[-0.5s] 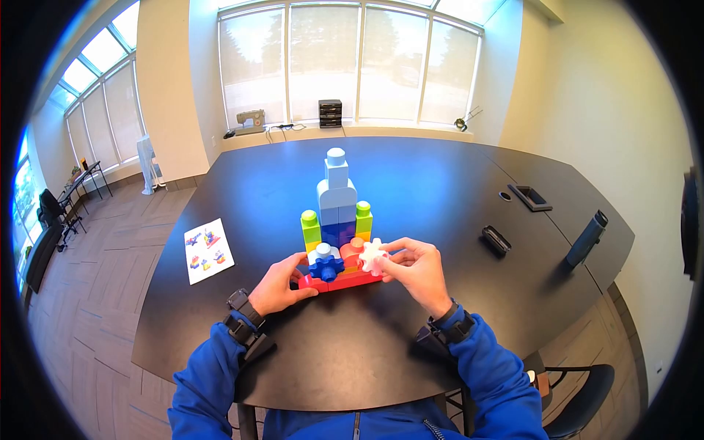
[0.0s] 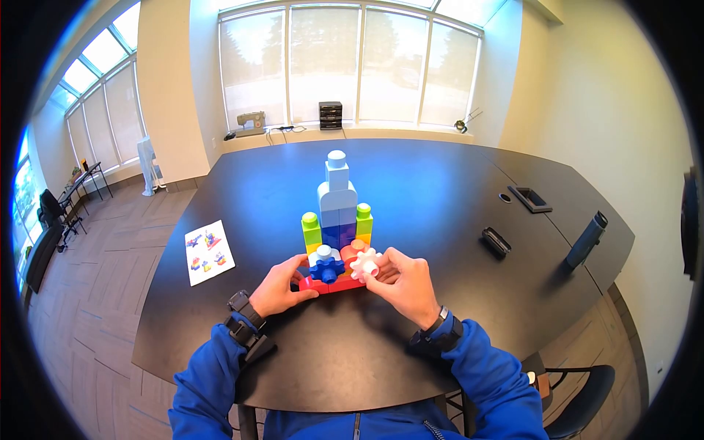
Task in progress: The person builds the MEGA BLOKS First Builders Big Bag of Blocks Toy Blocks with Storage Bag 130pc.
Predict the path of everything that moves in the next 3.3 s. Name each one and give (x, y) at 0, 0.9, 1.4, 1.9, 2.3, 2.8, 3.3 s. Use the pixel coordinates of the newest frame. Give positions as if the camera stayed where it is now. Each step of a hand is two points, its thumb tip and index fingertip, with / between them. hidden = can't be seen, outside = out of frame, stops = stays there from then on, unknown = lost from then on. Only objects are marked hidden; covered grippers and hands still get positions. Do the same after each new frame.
left hand: (318, 292)/(312, 255) (317, 293)/(313, 251) (322, 291)/(330, 247) (319, 278)/(309, 246) (321, 276)/(311, 246) (321, 276)/(310, 246) (321, 274)/(311, 237)
right hand: (366, 270)/(378, 267) (358, 268)/(372, 269) (358, 266)/(371, 264) (376, 259)/(381, 251) (380, 257)/(372, 232) (382, 261)/(377, 239) (381, 260)/(380, 226)

